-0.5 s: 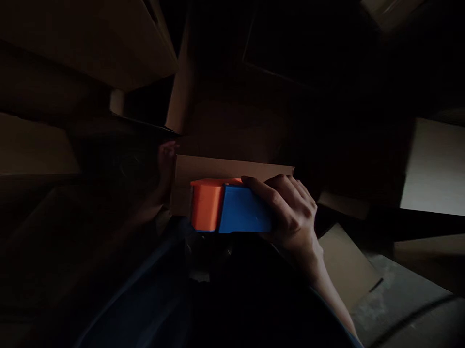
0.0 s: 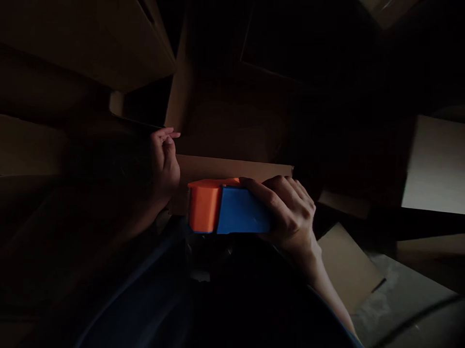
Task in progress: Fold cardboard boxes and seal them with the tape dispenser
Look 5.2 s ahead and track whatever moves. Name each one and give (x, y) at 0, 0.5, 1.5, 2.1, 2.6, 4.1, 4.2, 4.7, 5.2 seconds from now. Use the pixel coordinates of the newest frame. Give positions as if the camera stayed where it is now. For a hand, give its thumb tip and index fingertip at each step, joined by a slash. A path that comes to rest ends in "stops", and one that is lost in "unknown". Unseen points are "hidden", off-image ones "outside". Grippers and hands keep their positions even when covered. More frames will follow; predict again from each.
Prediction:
blue and orange tape dispenser: (234, 207) (228, 206) (225, 202) (223, 202) (196, 193) (200, 201) (203, 201) (209, 207) (229, 211)
small brown cardboard box: (231, 174) (235, 174) (229, 173) (226, 171) (213, 171) (218, 173) stops
left hand: (170, 136)/(175, 131) (182, 140)/(183, 128) (172, 171)/(176, 149) (188, 214)/(190, 155) (169, 180)/(171, 149) (179, 141)/(187, 128) (181, 141)/(190, 134) (182, 144)/(189, 146) (180, 144)/(188, 148)
right hand: (243, 221)/(241, 180) (238, 221)/(234, 179) (235, 206)/(232, 172) (232, 205)/(230, 171) (212, 195)/(202, 166) (197, 220)/(200, 183) (203, 215)/(210, 187) (211, 219)/(234, 213) (236, 210)/(251, 219)

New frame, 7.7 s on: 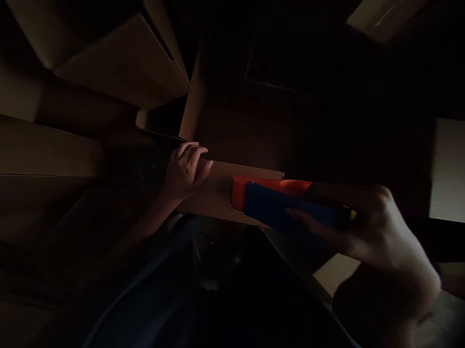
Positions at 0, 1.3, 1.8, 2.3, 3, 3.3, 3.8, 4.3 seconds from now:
blue and orange tape dispenser: (289, 210) hidden (283, 206) (278, 203) (280, 208) (278, 207) (250, 209) (252, 210)
small brown cardboard box: (224, 191) (224, 190) (225, 192) (224, 192) (221, 194) (222, 192) (204, 193) (202, 195)
left hand: (210, 162)/(209, 153) (210, 160)/(215, 155) (218, 164)/(217, 152) (230, 157)/(234, 148) (161, 146)/(181, 135) (218, 225)/(224, 161) (197, 216)/(209, 167) (212, 156)/(217, 138)

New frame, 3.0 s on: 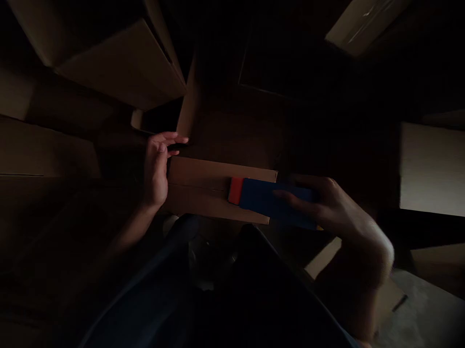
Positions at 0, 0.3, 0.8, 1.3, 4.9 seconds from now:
blue and orange tape dispenser: (273, 201) (271, 200) (246, 204) (247, 204) hidden
small brown cardboard box: (218, 190) (218, 189) (200, 191) (199, 193) (202, 189)
left hand: (159, 144)/(178, 134) (214, 222)/(220, 160) (194, 214)/(206, 166) (209, 155)/(213, 138) (271, 180)/(260, 163)
right hand: (273, 189)/(279, 198) (272, 192)/(280, 200) (248, 194)/(262, 205) (249, 196)/(265, 207) unknown

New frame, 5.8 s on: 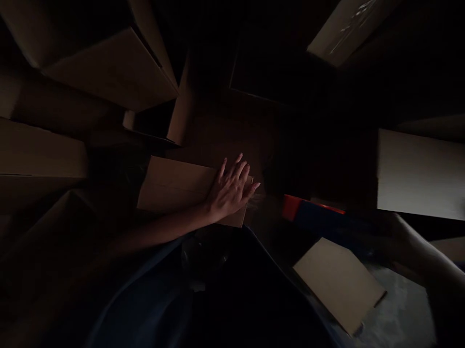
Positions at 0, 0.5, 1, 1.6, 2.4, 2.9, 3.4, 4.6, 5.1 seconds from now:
blue and orange tape dispenser: (327, 222) (293, 210) (274, 207) (266, 206) (258, 205) (262, 181) hidden (239, 162) (239, 162)
left hand: (259, 182)/(249, 165) (256, 187)/(249, 166) (256, 186)/(250, 166) (255, 182)/(250, 166) (254, 180)/(250, 166) (254, 180)/(250, 159) (251, 177)/(249, 156) (202, 150)/(216, 140) (188, 154)/(201, 147)
right hand: (332, 225)/(336, 226) (298, 210)/(299, 209) (271, 208)/(271, 201) (256, 209)/(264, 217) (243, 207)/(248, 209) (261, 181)/(263, 189) unknown

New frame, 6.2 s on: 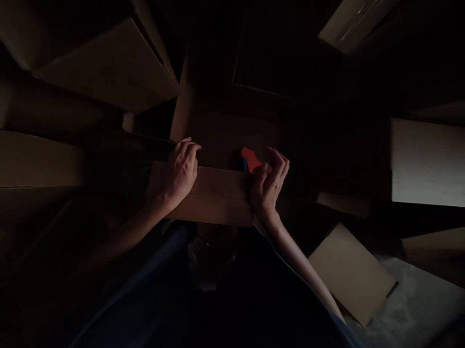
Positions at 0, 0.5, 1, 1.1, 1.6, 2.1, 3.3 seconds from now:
left hand: (193, 154)/(205, 150) (193, 155)/(205, 151) (193, 155)/(204, 153) (193, 155)/(205, 153) (176, 143)/(185, 139) (178, 159)/(192, 146) (177, 156)/(192, 146)
right hand: (265, 166)/(266, 149) (288, 164)/(306, 136) (320, 160)/(342, 137) (319, 161)/(340, 139) (259, 160)/(253, 152) (258, 162)/(251, 158) (257, 163)/(250, 163)

